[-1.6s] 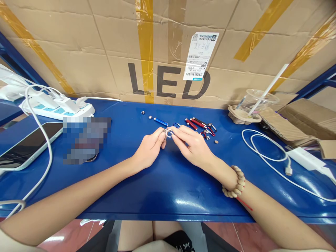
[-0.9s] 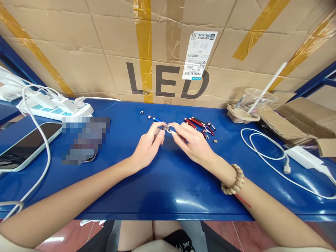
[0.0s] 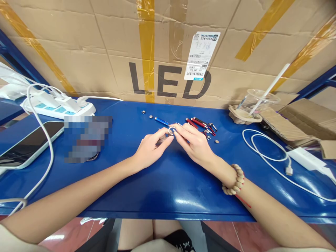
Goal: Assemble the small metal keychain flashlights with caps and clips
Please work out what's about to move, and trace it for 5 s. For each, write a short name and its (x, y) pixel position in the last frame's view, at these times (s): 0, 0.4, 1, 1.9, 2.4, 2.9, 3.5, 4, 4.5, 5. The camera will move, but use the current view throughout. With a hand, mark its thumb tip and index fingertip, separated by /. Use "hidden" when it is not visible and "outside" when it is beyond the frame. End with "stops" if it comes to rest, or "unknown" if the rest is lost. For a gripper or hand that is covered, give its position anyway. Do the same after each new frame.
silver mini flashlight: (167, 135) (168, 137) (170, 140) (171, 144) (175, 149) (172, 143) (170, 141) (170, 144) (169, 138) (168, 138)
silver carabiner clip: (172, 131) (172, 133) (173, 130) (171, 131) (172, 130) (176, 138) (177, 136) (174, 136) (176, 138) hidden
left hand: (172, 138)/(170, 141) (174, 139)/(171, 143) (174, 138)/(173, 139) (174, 137)/(172, 140) (179, 148)/(173, 153) (176, 139)/(173, 141) (174, 137)/(172, 138) (172, 135)/(174, 142) (172, 133)/(172, 141) (171, 139)/(175, 141)
right hand: (176, 135)/(168, 128) (176, 136)/(167, 130) (178, 134)/(168, 126) (176, 135)/(167, 131) (176, 133)/(168, 129) (175, 137)/(172, 135) (175, 137)/(173, 136) (174, 134)/(166, 131) (175, 132)/(172, 131) (172, 139)/(175, 138)

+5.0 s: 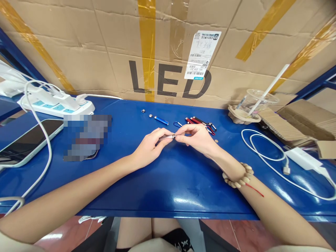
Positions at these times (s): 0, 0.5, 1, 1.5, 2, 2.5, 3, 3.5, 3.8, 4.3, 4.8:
left hand: (171, 138)/(175, 140) (171, 138)/(177, 135) (169, 135)/(174, 136) (171, 142)/(170, 145) (169, 141)/(167, 146) (170, 141)/(170, 145) (171, 140)/(170, 142) (169, 138)/(173, 136) (168, 135)/(173, 136) (171, 137)/(177, 136) (172, 142)/(173, 144)
right hand: (172, 138)/(175, 137) (171, 140)/(177, 133) (174, 136)/(173, 133) (173, 141)/(177, 145) (171, 142)/(179, 146) (168, 143)/(178, 144) (169, 142)/(178, 142) (170, 138)/(178, 139) (174, 135)/(172, 133) (175, 137)/(176, 140) (172, 143)/(177, 145)

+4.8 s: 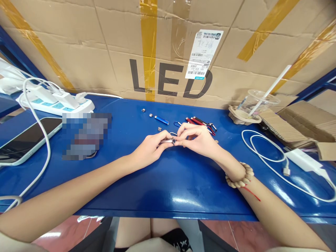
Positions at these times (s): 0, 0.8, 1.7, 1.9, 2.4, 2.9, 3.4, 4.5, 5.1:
left hand: (172, 141)/(173, 144) (171, 142)/(172, 143) (172, 141)/(176, 139) (172, 140)/(176, 139) (171, 136)/(172, 137) (171, 137)/(169, 141) (173, 144)/(166, 143) (173, 140)/(172, 137) (172, 140)/(173, 136)
right hand: (173, 143)/(177, 145) (172, 142)/(177, 145) (169, 141)/(178, 143) (169, 141)/(178, 143) (171, 135)/(174, 135) (174, 137)/(175, 140) (170, 142)/(176, 143) (168, 138)/(175, 139) (174, 138)/(173, 135)

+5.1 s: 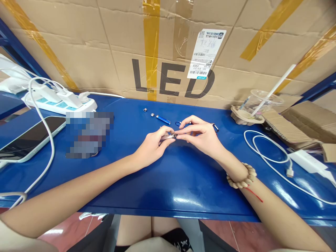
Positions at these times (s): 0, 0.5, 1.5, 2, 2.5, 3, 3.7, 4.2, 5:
left hand: (174, 139)/(174, 136) (174, 146)/(170, 146) (174, 138)/(177, 138) (174, 142)/(179, 139) (173, 138)/(176, 142) (172, 143)/(174, 145) (172, 141)/(171, 146) (172, 140)/(178, 135) (172, 134)/(173, 132)
right hand: (176, 137)/(175, 135) (174, 144)/(181, 147) (174, 137)/(182, 137) (174, 144)/(183, 140) (178, 139)/(177, 142) (177, 142)/(180, 145) (173, 143)/(180, 146) (171, 144)/(179, 145) (176, 136)/(176, 134)

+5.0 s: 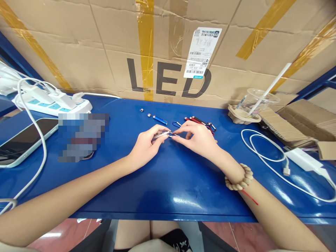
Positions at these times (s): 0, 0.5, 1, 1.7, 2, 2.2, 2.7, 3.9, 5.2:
silver mini flashlight: (162, 134) (157, 129) (158, 132) (159, 136) (159, 137) (160, 138) (163, 134) (164, 138) (171, 139)
silver carabiner clip: (172, 135) (170, 136) (171, 137) (171, 144) (172, 142) (173, 141) (173, 127) (180, 140) (184, 141)
left hand: (168, 135)/(170, 133) (160, 126)/(163, 132) (166, 133)/(160, 137) (166, 135)/(160, 142) (166, 136)/(160, 142) (167, 137)/(162, 142) (168, 136)/(170, 136) (167, 139)/(168, 137) (156, 125)/(165, 124)
right hand: (173, 137)/(173, 135) (173, 140)/(172, 141) (171, 141)/(168, 138) (168, 144)/(167, 144) (170, 142)/(168, 144) (170, 141)/(172, 148) (176, 131)/(170, 127) (167, 139)/(163, 141) (166, 142)/(164, 141)

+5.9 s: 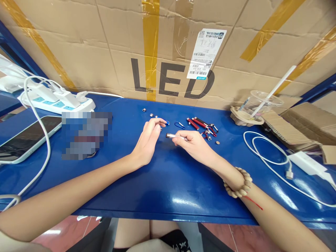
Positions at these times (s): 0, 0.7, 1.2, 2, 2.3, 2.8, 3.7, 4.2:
silver mini flashlight: (175, 137) (202, 114) (192, 122) (190, 123) (190, 123) (189, 123) (188, 123) hidden
small metal end cap: hidden hidden hidden hidden hidden hidden (154, 129) (167, 134)
left hand: (158, 124)/(167, 125) (159, 125)/(166, 124) (160, 125)/(167, 125) (160, 127)/(168, 127) (161, 127)/(168, 126) (161, 127)/(168, 127) (159, 128)/(164, 125) (167, 132)/(172, 129)
right hand: (170, 136)/(177, 148) (204, 118)/(200, 110) (196, 123)/(191, 117) (196, 128)/(190, 128) (195, 128)/(190, 127) (196, 129)/(190, 128) (194, 130)/(188, 129) (180, 133)/(175, 124)

